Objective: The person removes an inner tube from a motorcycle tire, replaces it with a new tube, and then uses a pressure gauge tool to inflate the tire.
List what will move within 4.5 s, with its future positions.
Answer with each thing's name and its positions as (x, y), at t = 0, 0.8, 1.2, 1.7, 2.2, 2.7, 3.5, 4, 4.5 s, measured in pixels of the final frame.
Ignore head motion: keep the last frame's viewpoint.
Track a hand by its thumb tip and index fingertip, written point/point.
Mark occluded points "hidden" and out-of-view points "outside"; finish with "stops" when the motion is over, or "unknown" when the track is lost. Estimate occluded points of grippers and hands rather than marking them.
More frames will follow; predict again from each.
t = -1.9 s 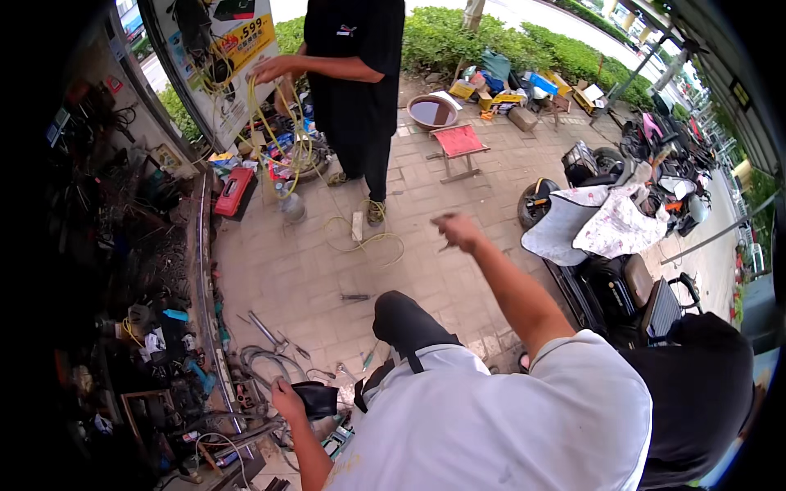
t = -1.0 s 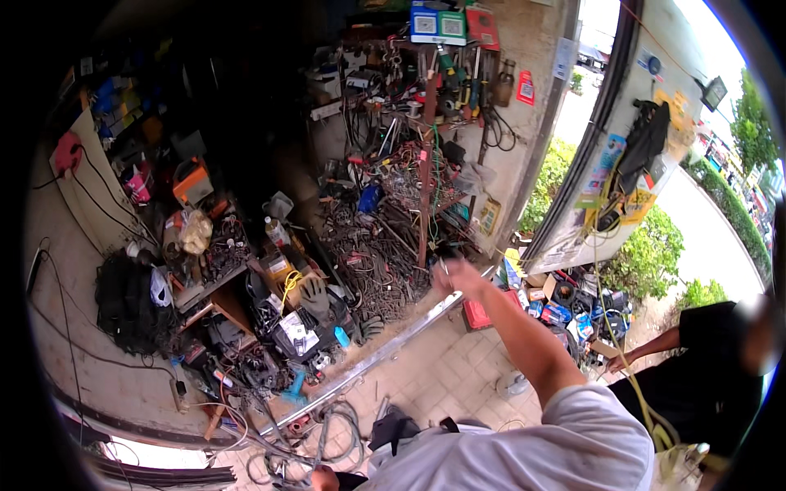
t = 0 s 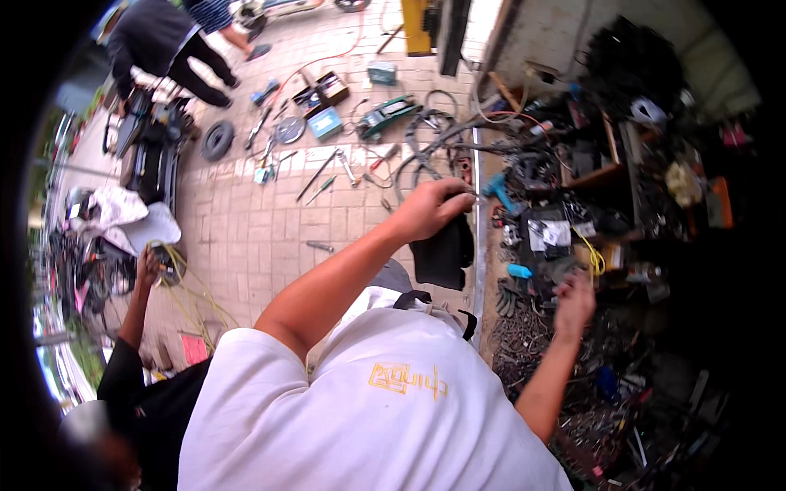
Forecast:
black rubber inner tube: (441, 252) (244, 168) (211, 150) (198, 139) (195, 126) (217, 136) (258, 85) (291, 94) (291, 94)
left hand: (471, 200)/(471, 199) (216, 138)/(221, 138) (190, 130)/(195, 129) (182, 126)/(186, 126) (184, 122)/(193, 123) (200, 131)/(208, 123) (228, 125)/(232, 124) (220, 152)/(222, 149) (232, 141)/(229, 146)
right hand: (587, 287)/(583, 278) (222, 134)/(224, 133) (212, 116)/(213, 117) (206, 103)/(215, 107) (174, 118)/(180, 119) (212, 121)/(217, 128) (252, 71)/(253, 71) (278, 87)/(286, 85) (280, 140)/(284, 139)

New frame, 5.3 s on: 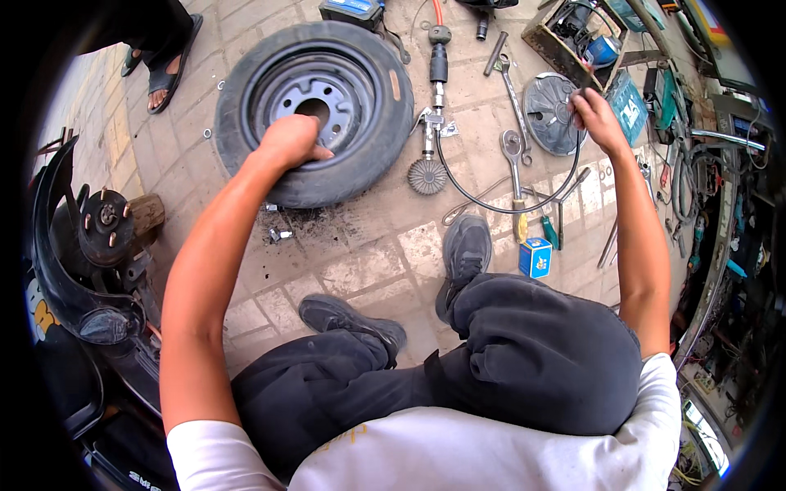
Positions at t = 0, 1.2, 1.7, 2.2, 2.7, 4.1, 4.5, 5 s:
small black tire on a metal rim: (314, 114) (317, 153) (322, 155) (326, 156) (321, 158) (319, 163) (326, 159) (327, 158)
long steel tire lever: (575, 113) (325, 97) (401, 218) (383, 221) (391, 220) (409, 235) (418, 236) (414, 229)
left hand: (325, 158)/(309, 137) (356, 234)/(342, 200) (279, 133)/(251, 105) (279, 136)/(251, 111) (281, 125)/(252, 118) (273, 118)/(241, 118) (282, 119)/(250, 120) (285, 120)/(255, 120)
right hand: (579, 97)/(575, 98) (344, 130)/(342, 123) (511, 268)/(492, 233) (436, 267)/(433, 246) (435, 273)/(437, 259) (442, 272)/(456, 271) (444, 261)/(465, 250) (452, 125)/(470, 130)

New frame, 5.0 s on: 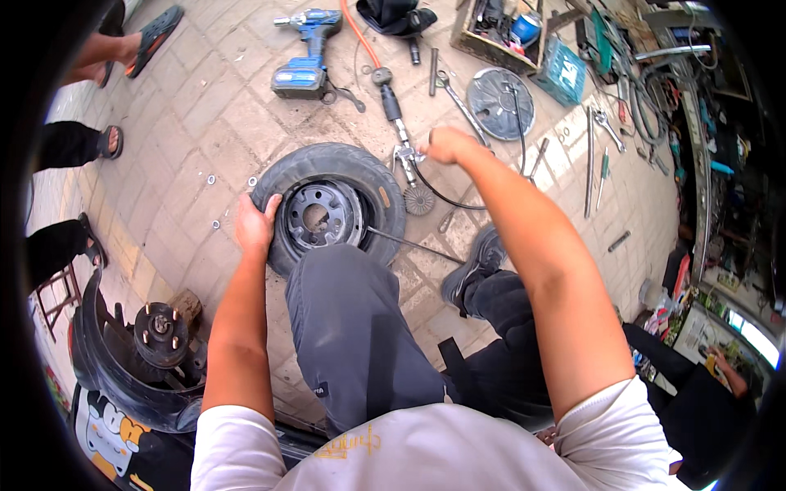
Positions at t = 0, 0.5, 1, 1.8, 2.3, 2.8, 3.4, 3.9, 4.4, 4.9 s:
black rubber inner tube: (393, 15) (394, 10) outside (285, 218) (355, 221) (348, 220) (345, 213) (340, 220) (331, 218) (331, 214)
left hand: (280, 196)/(253, 203) (279, 198)/(254, 199) (287, 195)/(248, 169) (219, 200)/(209, 198) (315, 213)/(297, 194) (304, 221)/(287, 204) (297, 194)/(279, 192) (286, 220)/(276, 204) (274, 202)/(256, 191) (258, 248)/(243, 232)
right hand: (417, 153)/(433, 149) (419, 29)/(437, 11) outside (325, 236)/(301, 230) (386, 225)/(381, 220) (367, 217)/(372, 214) (370, 223)/(383, 228) (366, 228)/(365, 227) (366, 226)/(366, 219) (376, 211)/(368, 209)

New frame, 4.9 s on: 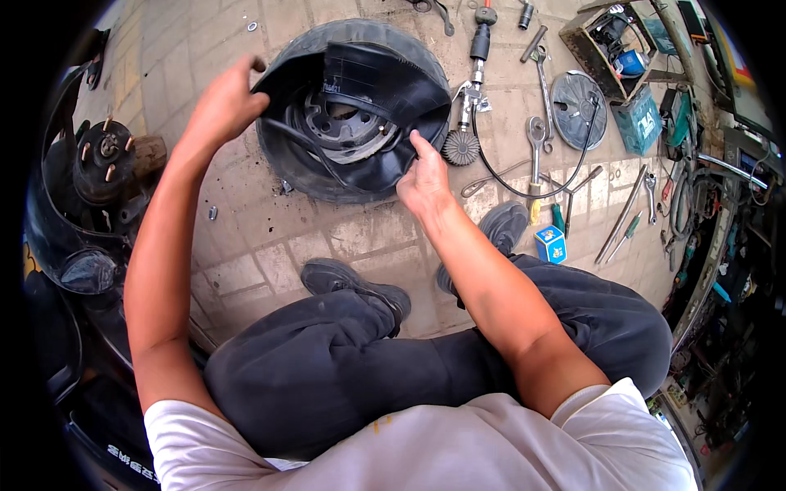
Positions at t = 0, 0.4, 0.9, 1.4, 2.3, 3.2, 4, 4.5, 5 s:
black rubber inner tube: (366, 108) (381, 110) (380, 104) (375, 103) (371, 107) (331, 135) (328, 120) (335, 115) (336, 118)
small black tire on a metal rim: (352, 110) (352, 110) (352, 110) (352, 110) (356, 112) (335, 132) (341, 121) (347, 118) (349, 124)
long steel tire lever: hidden hidden hidden (433, 196) (525, 79) stops
left hand: (266, 99)/(259, 77) (368, 142)/(358, 124) (393, 146)/(385, 133) (394, 146)/(387, 135) (394, 141)/(389, 136) (344, 189)/(344, 175) (374, 160)/(357, 155) (374, 161)/(359, 152) (369, 172)/(359, 160)
right hand: (415, 133)/(405, 129) (413, 134)/(398, 133) (422, 138)/(400, 140) (432, 203)/(446, 207) (464, 116)/(475, 119) (411, 134)/(394, 128) (387, 147)/(408, 111) (386, 146)/(408, 121) (421, 167)/(413, 141)

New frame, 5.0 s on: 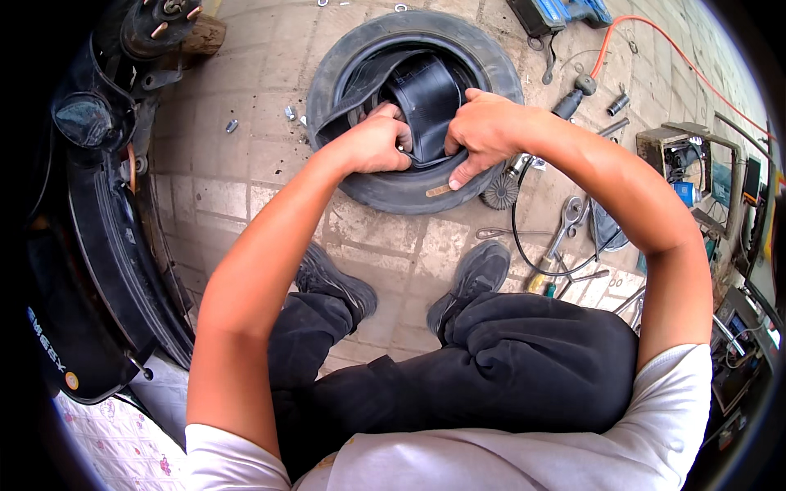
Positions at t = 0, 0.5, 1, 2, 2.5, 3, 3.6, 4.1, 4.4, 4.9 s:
black rubber inner tube: (405, 98) (407, 103) (413, 106) (423, 93) (422, 84) (432, 91) (440, 86) (446, 77) (458, 73) (460, 71)
small black tire on a metal rim: (414, 110) (418, 110) (419, 113) (413, 112) (412, 108) (418, 109) (423, 109) (426, 108) stops
left hand: (406, 167)/(402, 150) (416, 217)/(426, 169) (418, 208)/(425, 180) (347, 117)/(324, 127) (359, 123)/(317, 116) (347, 115)/(320, 115) (349, 111)/(321, 111) (326, 89)/(333, 101) (353, 89)/(346, 85) (361, 103)/(341, 88)
right hand: (461, 190)/(464, 160) (467, 194)/(470, 167) (448, 188)/(434, 159) (362, 142)/(379, 137) (371, 124)/(373, 123) (364, 125)/(367, 121) (380, 148)/(383, 144) (389, 111)/(397, 118) (387, 96)/(392, 112) (419, 66)/(402, 75)

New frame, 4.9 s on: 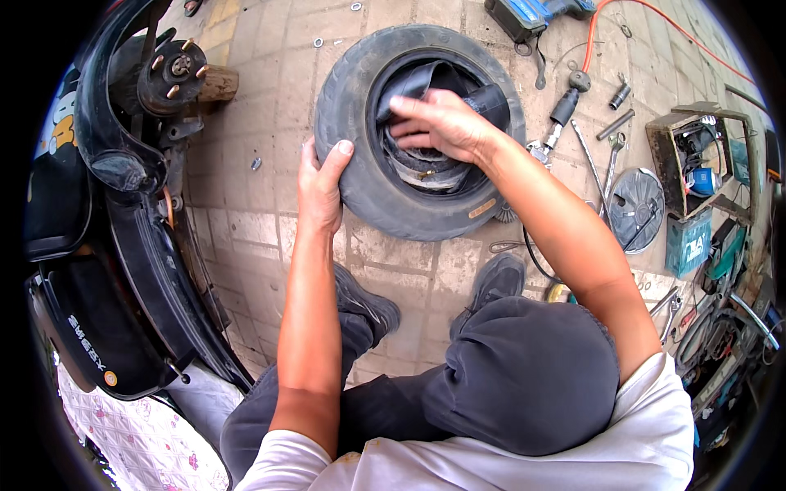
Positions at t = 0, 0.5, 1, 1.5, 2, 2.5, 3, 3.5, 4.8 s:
black rubber inner tube: (440, 96) (440, 59) (392, 93) (404, 91) (407, 90) (420, 81) (400, 84) (404, 81) (414, 55)
small black tire on a metal rim: (420, 131) (375, 95) (363, 109) (367, 109) (371, 109) (374, 106) (367, 103) (367, 106) (380, 80)
left hand: (350, 142)/(339, 127) (243, 91)/(274, 53) (252, 84)/(291, 80) (252, 83)/(297, 81) (255, 76)/(300, 73) (246, 77)/(296, 69) (239, 83)/(287, 75) (238, 99)/(286, 82) (267, 122)/(270, 70)
right hand: (398, 99)/(389, 108) (403, 103)/(379, 101) (350, 121)/(372, 134) (342, 139)/(330, 145) (340, 130)/(337, 170) (357, 62)/(285, 117) (370, 104)/(356, 113) (360, 96)/(350, 106) (340, 190)/(333, 161)

